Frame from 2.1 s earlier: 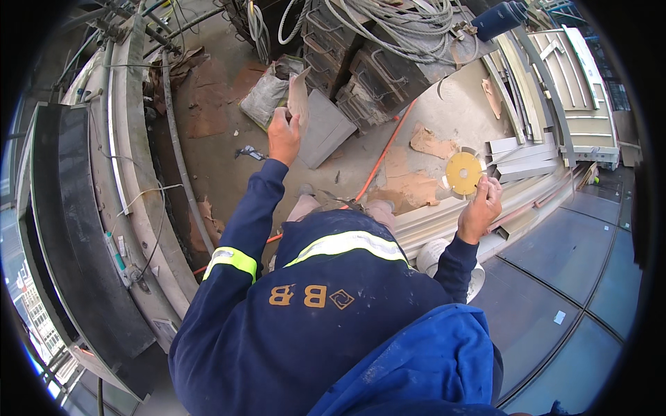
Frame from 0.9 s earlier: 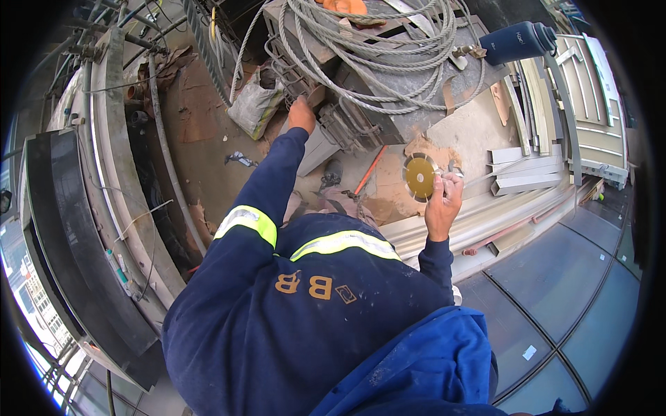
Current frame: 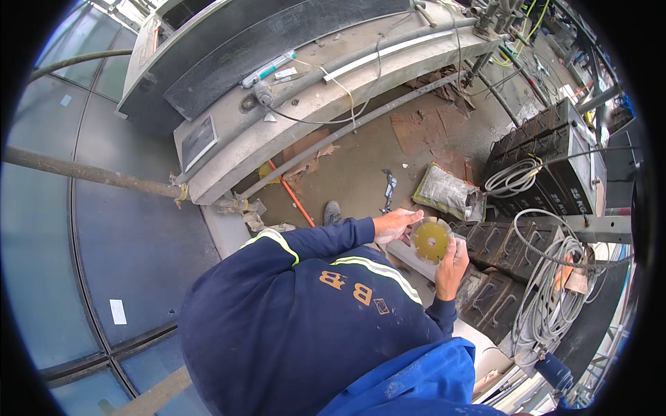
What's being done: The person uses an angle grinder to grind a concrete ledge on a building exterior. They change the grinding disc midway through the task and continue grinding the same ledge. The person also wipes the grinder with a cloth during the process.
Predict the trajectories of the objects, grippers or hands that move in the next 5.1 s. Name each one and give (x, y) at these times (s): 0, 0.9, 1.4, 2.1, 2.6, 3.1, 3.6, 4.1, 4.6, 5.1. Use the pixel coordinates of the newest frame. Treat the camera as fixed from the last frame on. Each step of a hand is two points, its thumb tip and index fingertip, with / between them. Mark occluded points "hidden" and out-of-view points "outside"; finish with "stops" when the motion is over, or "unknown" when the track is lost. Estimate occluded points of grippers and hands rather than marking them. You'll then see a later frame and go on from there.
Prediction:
yellow diamond cutting disc: (432, 240) (256, 117) (299, 69) (278, 52) (206, 32) (216, 47) (223, 42) (222, 35) (210, 70) (177, 106)
grey angle grinder: (262, 94) (262, 94) (272, 99) (278, 95) (242, 65) (253, 70) (260, 69) (257, 64) (243, 85) (220, 109)
left hand: (419, 217)/(423, 226) (241, 121)/(248, 119) (264, 88)/(263, 99) (272, 79)/(267, 89) (226, 49)/(234, 50) (240, 53)/(243, 52) (248, 52)/(249, 51) (246, 49)/(248, 46) (227, 72)/(233, 74) (201, 101)/(203, 103)
right hand: (452, 241)/(446, 244) (270, 109)/(273, 106) (308, 64)/(306, 69) (286, 53)/(283, 50) (223, 34)/(208, 30) (236, 48)/(216, 46) (245, 46)/(223, 40) (224, 52)/(227, 26) (274, 78)/(279, 72) (309, 114)/(313, 108)

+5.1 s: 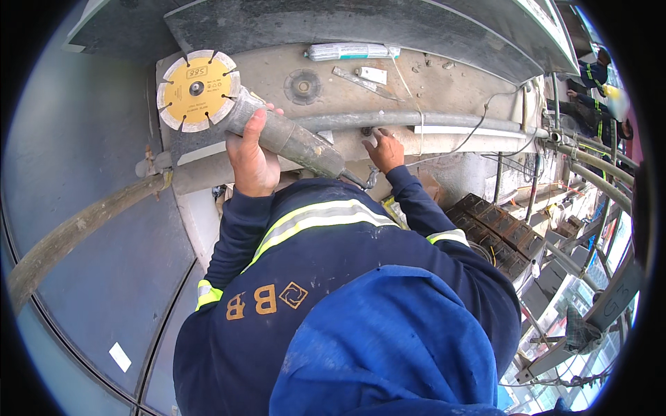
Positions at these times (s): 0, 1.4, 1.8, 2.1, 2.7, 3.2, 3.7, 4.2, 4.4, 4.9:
yellow diamond cutting disc: (198, 89) (296, 34) (305, 34) (304, 36) (306, 38) (306, 38) (288, 29) (318, 21) (290, 33) (258, 78)
grey angle grinder: (285, 137) (336, 126) (339, 130) (337, 130) (336, 131) (336, 131) (327, 115) (325, 115) (311, 121) (288, 146)
small metal lock nut: (366, 131) (272, 35) (286, 34) (275, 36) (279, 38) (282, 40) (282, 28) (307, 20) (278, 33) hidden
left hand: (259, 113)/(254, 101) (338, 97)/(320, 68) (340, 97)/(323, 67) (339, 98)/(323, 68) (339, 99)/(321, 67) (340, 102)/(321, 67) (326, 87)/(311, 64) (249, 61)/(316, 44) (230, 77)/(295, 59) (203, 113)/(268, 56)
right hand: (365, 143)/(372, 135) (292, 50)/(291, 24) (292, 61)/(322, 27) (300, 64)/(314, 22) (302, 60)/(307, 27) (297, 64)/(306, 27) (331, 109)/(349, 59) (358, 188)/(352, 157) (359, 187)/(347, 150) (252, 166)/(172, 46)

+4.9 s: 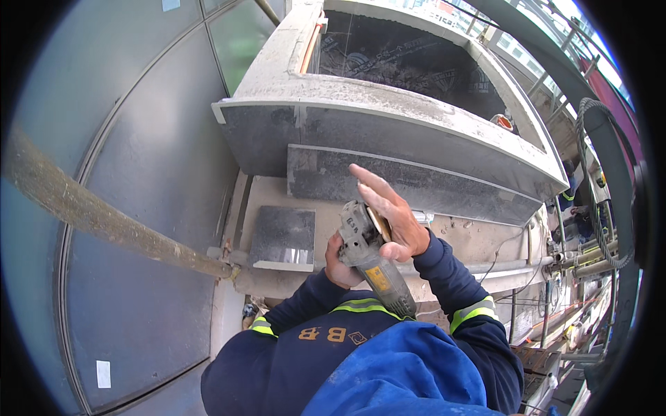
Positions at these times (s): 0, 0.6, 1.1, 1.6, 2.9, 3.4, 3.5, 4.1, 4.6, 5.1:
yellow diamond cutting disc: (379, 223) (383, 187) (388, 183) (365, 196) (249, 149) (256, 152) (268, 171) (287, 199) (264, 220) (277, 217)
grey angle grinder: (375, 268) (387, 268) (392, 267) (383, 255) (290, 176) (302, 186) (309, 201) (318, 230) (295, 240) (304, 237)
small metal lock nut: hidden hidden hidden (367, 193) (249, 147) (256, 148) (267, 169) (287, 198) (263, 219) (277, 215)
left hand: (331, 233)/(370, 211) (351, 233)/(382, 215) (354, 228)/(386, 216) (319, 222)/(369, 204) (245, 179)/(256, 161) (281, 188)/(294, 176) (312, 190)/(312, 191) (329, 229)/(328, 231) (305, 239)/(311, 241) (314, 234)/(321, 237)
right hand: (381, 261)/(356, 189) (396, 200)/(375, 174) (401, 193)/(374, 171) (438, 269)/(410, 228) (345, 197)/(344, 176) (344, 212)/(344, 186) (353, 230)/(352, 200) (337, 254)/(334, 248) (323, 265)/(318, 245) (332, 263)/(327, 243)

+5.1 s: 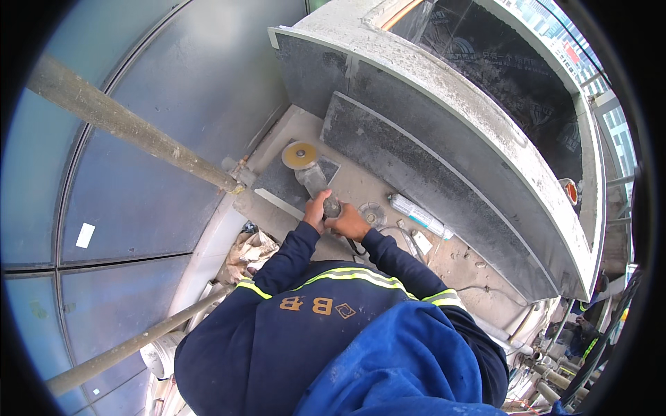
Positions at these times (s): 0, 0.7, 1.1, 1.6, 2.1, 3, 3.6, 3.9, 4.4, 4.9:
yellow diamond cutting disc: (300, 155) (254, 19) (255, 18) (255, 23) (256, 26) (262, 27) (256, 25) stops
grey angle grinder: (316, 185) (288, 54) (280, 45) (280, 48) (279, 50) (284, 49) (279, 48) (283, 50) (283, 50) (279, 48)
small metal lock nut: (301, 153) (256, 16) (256, 15) (256, 22) stops
left hand: (327, 188)/(333, 194) (291, 44)/(309, 45) (281, 37)/(299, 38) (284, 40)/(301, 39) (286, 40)/(298, 38) (291, 40)/(302, 39) (283, 38)/(300, 38) (288, 40)/(306, 41) (287, 39)/(305, 39) (282, 35)/(300, 35)
right hand: (327, 224)/(337, 202) (336, 95)/(333, 53) (314, 77)/(298, 45) (314, 75)/(298, 48) (316, 75)/(299, 50) (321, 78)/(299, 48) (316, 76)/(297, 48) (324, 83)/(304, 53) (321, 80)/(305, 52) (313, 74)/(302, 49)

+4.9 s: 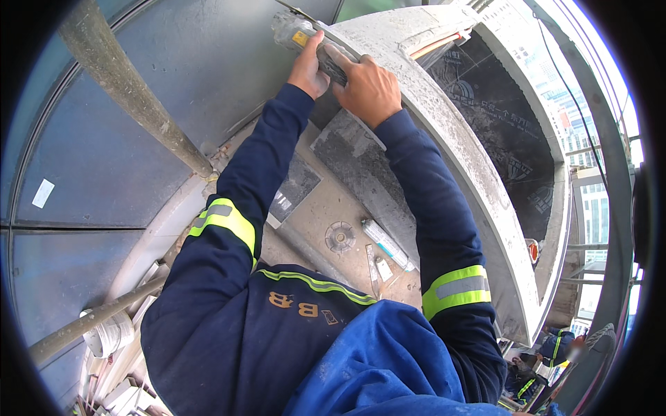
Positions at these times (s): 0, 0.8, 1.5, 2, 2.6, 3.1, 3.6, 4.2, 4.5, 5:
yellow diamond cutting disc: (296, 10) (301, 13) (298, 13) (297, 9) (308, 13) (305, 12) (300, 10) (309, 15) (310, 15) (305, 11)
grey angle grinder: (309, 44) (316, 51) (317, 49) (319, 46) (326, 56) (323, 52) (316, 48) (325, 55) (325, 55) (318, 49)
small metal lock nut: (298, 9) (303, 12) (299, 11) (298, 7) (311, 12) (307, 11) (302, 8) (311, 13) (312, 13) (307, 10)
left hand: (317, 32)/(333, 38) (314, 43)/(335, 44) (335, 69)/(334, 40) (329, 67)/(332, 36) (336, 76)/(344, 46) (337, 67)/(337, 40) (329, 60)/(329, 35) (333, 77)/(341, 46) (339, 72)/(343, 45) (326, 67)/(335, 40)
right hand: (337, 85)/(334, 55) (346, 94)/(339, 56) (343, 88)/(336, 55) (339, 81)/(336, 51) (347, 93)/(343, 55) (342, 87)/(341, 58) (331, 82)/(331, 53) (343, 94)/(343, 61) (347, 94)/(345, 61) (340, 87)/(345, 72)

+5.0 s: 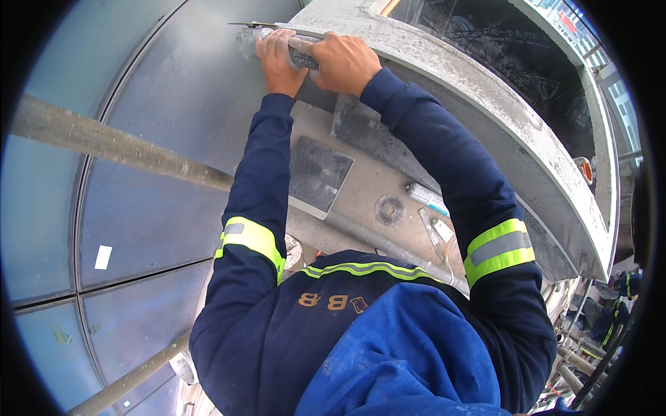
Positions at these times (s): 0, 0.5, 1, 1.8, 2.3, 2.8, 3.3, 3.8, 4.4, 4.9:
grey angle grinder: (284, 48) (283, 48) (292, 49) (286, 49) (283, 46) (295, 52) (296, 52) (290, 50) (285, 49) (300, 53)
right hand: (320, 72)/(317, 57) (318, 67)/(316, 57) (330, 73)/(315, 50) (326, 70)/(321, 60) (316, 67)/(315, 58) (330, 78)/(315, 49) (328, 78)/(312, 49) (321, 73)/(312, 51) (317, 71)/(301, 46) (333, 81)/(322, 55)

